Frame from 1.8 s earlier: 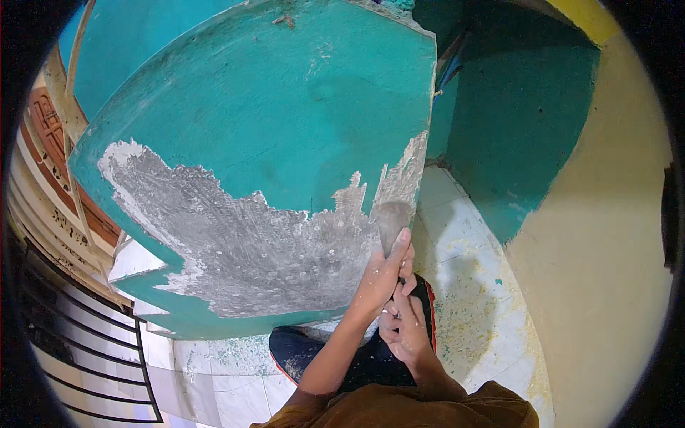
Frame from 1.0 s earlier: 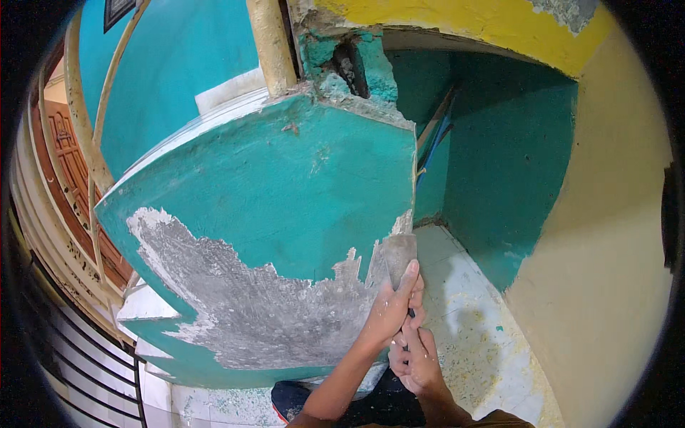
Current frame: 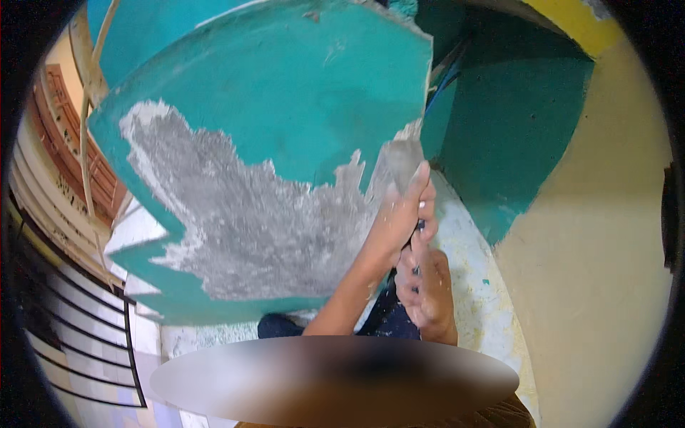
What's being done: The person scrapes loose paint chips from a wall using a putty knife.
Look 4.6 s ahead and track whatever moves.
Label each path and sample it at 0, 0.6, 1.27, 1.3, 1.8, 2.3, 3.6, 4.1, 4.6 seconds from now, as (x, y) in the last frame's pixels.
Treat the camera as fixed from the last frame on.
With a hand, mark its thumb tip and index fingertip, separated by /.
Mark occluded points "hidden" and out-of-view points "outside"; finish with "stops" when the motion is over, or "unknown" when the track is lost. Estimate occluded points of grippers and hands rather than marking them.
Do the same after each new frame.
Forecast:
metal putty knife with black handle: (407, 184) (421, 310) (463, 296) (458, 294) (387, 241) (385, 222) (383, 216) (390, 160) (389, 213)
left hand: (422, 168)/(419, 201) (382, 251)/(362, 232) (358, 339)/(342, 334) (358, 341)/(343, 335) (381, 223)/(402, 242) (397, 210)/(401, 238) (395, 202)/(400, 231) (406, 149)/(409, 186) (401, 198)/(403, 229)
right hand: (421, 235)/(412, 267) (417, 312)/(421, 321) (465, 314)/(449, 326) (460, 311)/(444, 323) (399, 270)/(387, 290) (399, 269)/(389, 291) (393, 261)/(387, 283) (403, 221)/(393, 245) (397, 258)/(392, 281)

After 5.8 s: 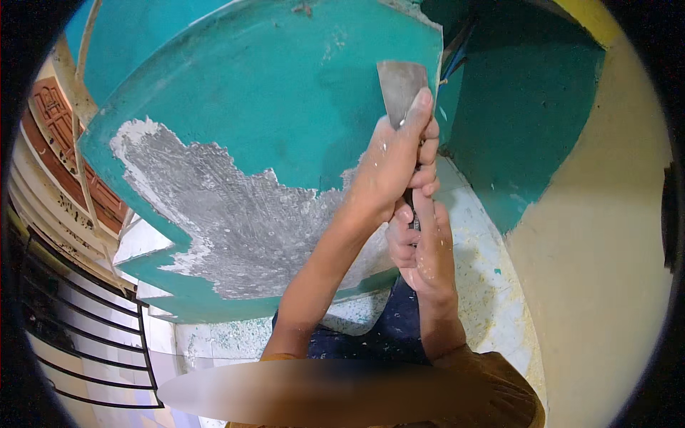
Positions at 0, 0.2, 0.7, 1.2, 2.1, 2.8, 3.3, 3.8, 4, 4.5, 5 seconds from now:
metal putty knife with black handle: (404, 120) (397, 194) (400, 180) (398, 217) (397, 210) (398, 217) (385, 209) (376, 217) (400, 165) (382, 217) (391, 198)
left hand: (422, 107)/(422, 149) (417, 176)/(416, 208) (422, 161)/(418, 199) (414, 200)/(414, 230) (417, 190)/(415, 223) (418, 200)/(412, 235) (414, 175)/(408, 209) (398, 197)/(394, 229) (421, 149)/(412, 185) (398, 199)/(399, 230) (411, 180)/(409, 215)
right hand: (417, 191)/(401, 224) (413, 244)/(398, 269) (410, 234)/(394, 263) (400, 268)/(395, 289) (413, 255)/(402, 286) (411, 263)/(397, 291) (405, 248)/(392, 277) (395, 262)/(385, 291) (405, 224)/(389, 255) (390, 271)/(379, 292) (403, 253)/(391, 282)

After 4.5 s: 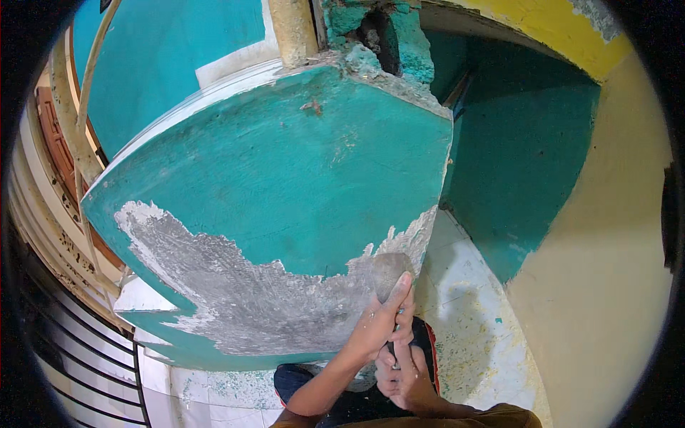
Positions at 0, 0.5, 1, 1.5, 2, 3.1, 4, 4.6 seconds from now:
metal putty knife with black handle: (390, 291) (398, 275) (442, 204) (467, 301) (467, 314) outside outside outside
left hand: (405, 276)/(406, 304) (419, 259)/(415, 292) (461, 195)/(449, 243) (421, 297)/(382, 239) (390, 360)/(395, 350) outside outside outside
right hand: (396, 340)/(385, 359) (409, 325)/(397, 350) (443, 282)/(423, 303) (444, 334)/(442, 337) (452, 338)/(451, 353) outside outside outside

